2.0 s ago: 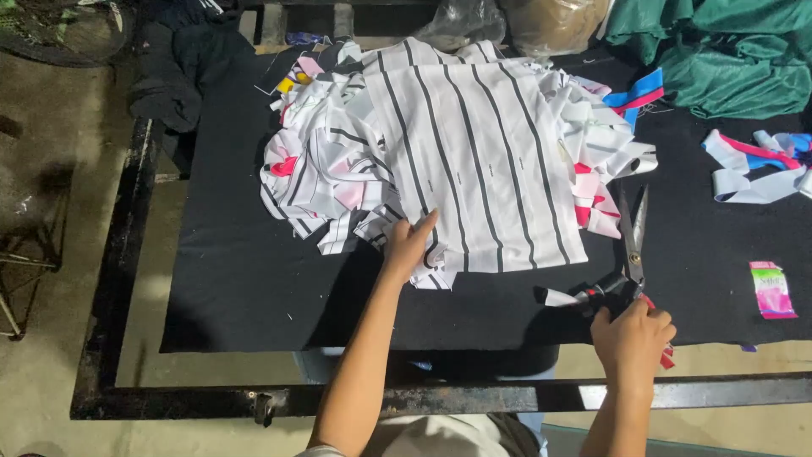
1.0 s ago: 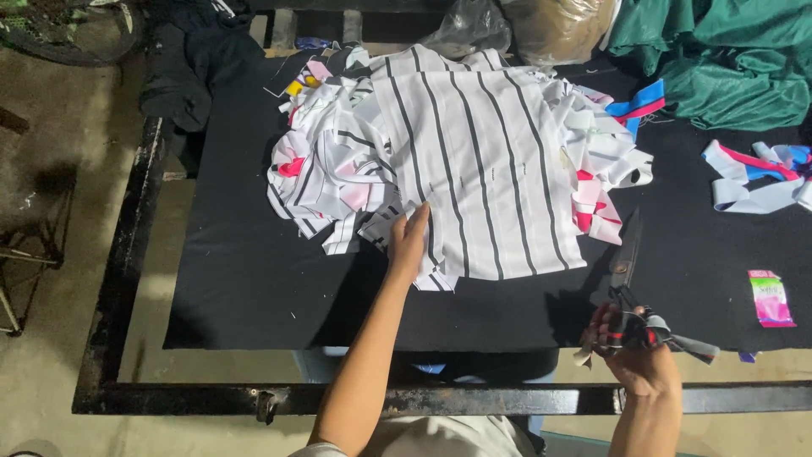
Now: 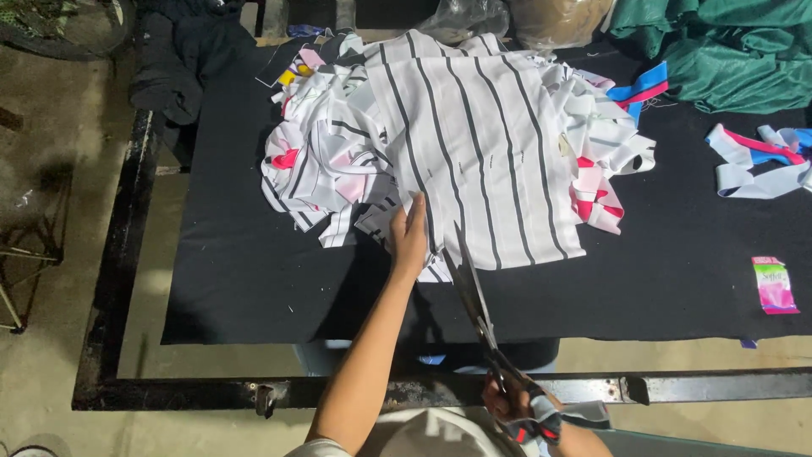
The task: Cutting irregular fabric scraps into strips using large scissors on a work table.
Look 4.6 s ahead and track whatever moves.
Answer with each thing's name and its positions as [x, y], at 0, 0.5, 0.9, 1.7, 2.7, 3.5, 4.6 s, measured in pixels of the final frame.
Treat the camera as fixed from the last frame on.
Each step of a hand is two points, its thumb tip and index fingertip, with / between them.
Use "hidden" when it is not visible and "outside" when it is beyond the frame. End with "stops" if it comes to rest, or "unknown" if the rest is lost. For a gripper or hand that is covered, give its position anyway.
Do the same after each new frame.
large tailor's scissors with cloth-wrapped handles: [485, 333] [463, 297] [460, 281] [459, 278] [458, 279] [458, 278] [659, 264]
left hand: [420, 195]/[421, 214] [415, 200]/[416, 194] [417, 201]/[411, 204] [417, 203]/[410, 204] [415, 205]/[408, 203] [413, 205]/[405, 207] [429, 202]/[422, 212]
right hand: [505, 376]/[496, 392] [481, 344]/[464, 335] [480, 334]/[469, 338] [471, 324]/[460, 334] [472, 324]/[467, 340] [472, 322]/[476, 338] [628, 294]/[656, 305]

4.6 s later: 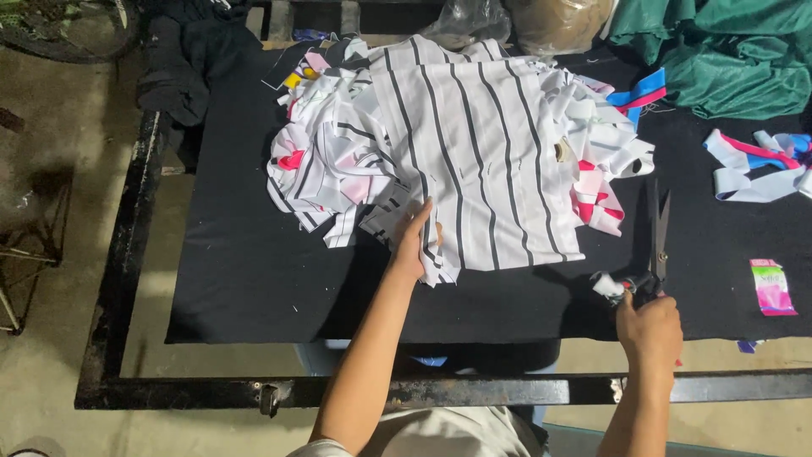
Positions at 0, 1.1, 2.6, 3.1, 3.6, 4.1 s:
white fabric piece with black stripes: [477, 166] [476, 166] [457, 158] [455, 158] [459, 182] [480, 216]
left hand: [433, 202]/[426, 212] [434, 207]/[426, 215] [444, 187]/[414, 195] [435, 206]/[420, 206] [438, 237]/[426, 236] [427, 172]/[412, 160]
right hand: [628, 294]/[656, 305] [552, 264]/[552, 260] [579, 212]/[581, 213] [540, 238]/[533, 231] [526, 248]/[520, 246] [553, 162]/[542, 153]

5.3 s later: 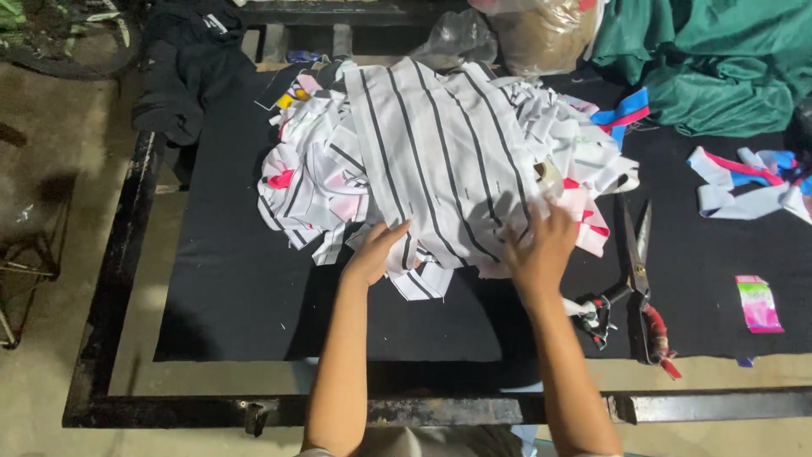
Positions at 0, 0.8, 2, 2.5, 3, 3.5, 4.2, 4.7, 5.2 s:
large tailor's scissors with cloth-wrapped handles: [637, 278] [637, 278] [637, 278] [637, 278] [638, 279] [617, 285] [497, 343] [456, 336] [432, 306]
left hand: [409, 224]/[398, 224] [412, 220]/[402, 229] [423, 203]/[406, 208] [415, 210]/[395, 215] [414, 225]/[416, 218] [408, 216]/[405, 208] [402, 201]/[402, 224] [403, 204]/[409, 202] [393, 208]/[385, 217]
right hand: [511, 225]/[532, 198] [516, 230]/[513, 214] [504, 245]/[510, 224] [574, 237]/[585, 224] [602, 317]/[635, 319] [632, 324]/[611, 316] [544, 394]/[510, 364] [486, 376]/[461, 381] [451, 356]/[433, 357]

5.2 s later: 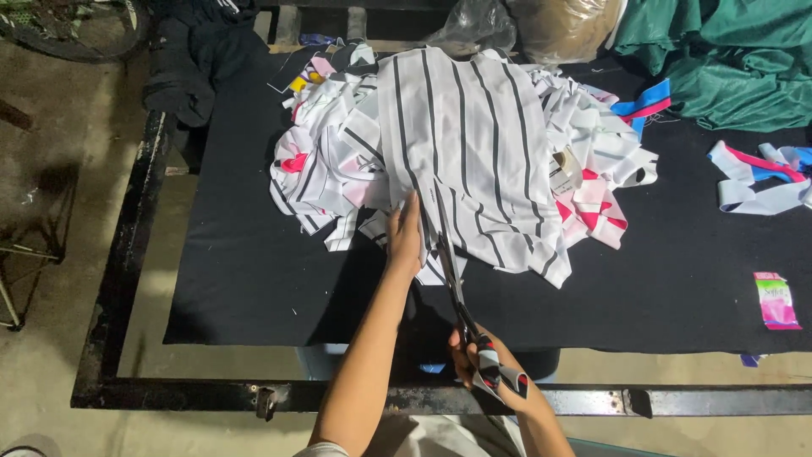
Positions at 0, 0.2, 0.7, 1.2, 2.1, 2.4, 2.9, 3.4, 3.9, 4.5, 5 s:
left hand: [413, 196]/[401, 206] [414, 198]/[409, 200] [414, 197]/[409, 201] [416, 199]/[412, 201] [417, 199]/[414, 204] [418, 198]/[421, 201] [415, 197]/[421, 193] [414, 197]/[421, 194] [415, 196]/[417, 198] stops
right hand: [472, 347]/[451, 348] [468, 338]/[449, 340] [459, 334]/[456, 344] [459, 338]/[459, 346] [454, 331]/[452, 337] [466, 337]/[451, 341] [457, 334]/[454, 345] [459, 328]/[461, 350] [462, 330]/[459, 348] [462, 334]/[463, 345] [469, 330]/[457, 334]

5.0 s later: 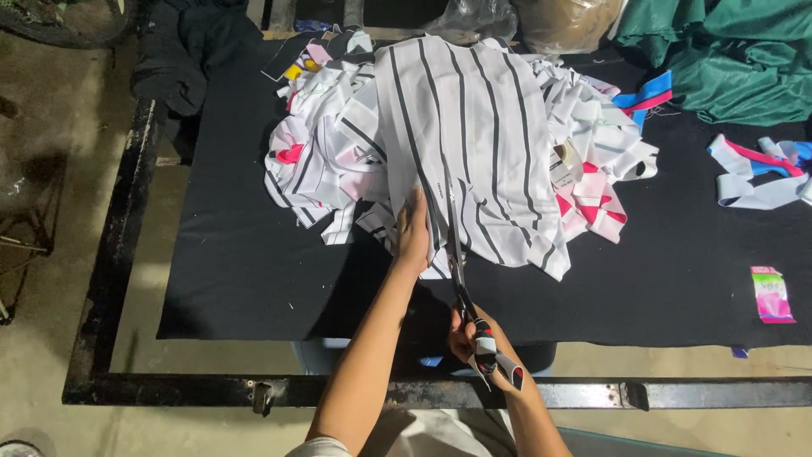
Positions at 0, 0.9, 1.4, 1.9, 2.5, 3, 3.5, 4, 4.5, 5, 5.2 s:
large tailor's scissors with cloth-wrapped handles: [458, 275] [459, 276] [458, 276] [459, 276] [519, 338] [633, 261] stops
white fabric piece with black stripes: [466, 152] [465, 153] [464, 152] [464, 153] [467, 153] [467, 157] [465, 155] [464, 158] [496, 109] [455, 103] [443, 143]
left hand: [417, 194]/[413, 194] [417, 193]/[414, 189] [415, 194]/[412, 189] [414, 195]/[410, 189] [405, 189]/[422, 189] [420, 195]/[427, 191] [416, 194]/[415, 203] [426, 200]/[426, 201] [427, 76]/[418, 80] [429, 165]/[422, 158] [424, 195]/[417, 189]
right hand: [468, 327]/[455, 331] [466, 325]/[457, 337] [466, 325]/[465, 341] [464, 322]/[471, 343] [550, 407]/[535, 401] [612, 286]/[623, 309] [585, 271]/[609, 269] [568, 252]/[565, 242] [619, 96]/[614, 88] [583, 190]/[587, 171] [542, 227]/[541, 204]

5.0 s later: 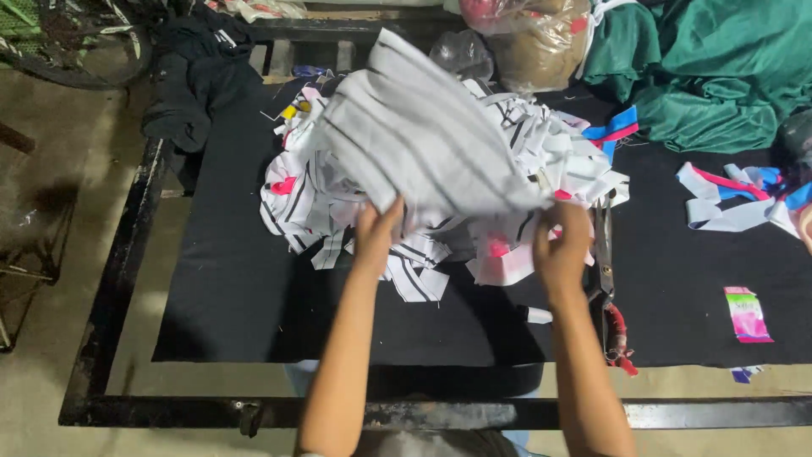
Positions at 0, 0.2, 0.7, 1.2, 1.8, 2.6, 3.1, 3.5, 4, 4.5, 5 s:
large tailor's scissors with cloth-wrapped handles: [605, 281] [605, 281] [605, 281] [605, 281] [605, 281] [605, 281] [605, 281] [605, 281] [604, 282] [597, 293] [587, 304]
white fabric piece with black stripes: [429, 140] [423, 174] [424, 191] [428, 193] [434, 183] [447, 185] stops
left hand: [405, 194]/[401, 187] [405, 222]/[401, 216] [405, 219]/[394, 215] [424, 223]/[396, 216] [407, 219]/[399, 246] [411, 218]/[395, 231] [413, 227]/[410, 232] [423, 227]/[414, 227] [416, 234]/[400, 241] [415, 239]/[398, 236] [415, 233]/[410, 251]
right hand: [549, 216]/[551, 198] [518, 251]/[516, 230] [472, 282]/[502, 302] [478, 157]/[480, 151] [484, 91]/[487, 85] [481, 259]/[481, 250] [484, 255]/[491, 230] [515, 267]/[525, 252] [578, 325]/[600, 329] [590, 331]/[600, 308] [636, 335]/[564, 322]

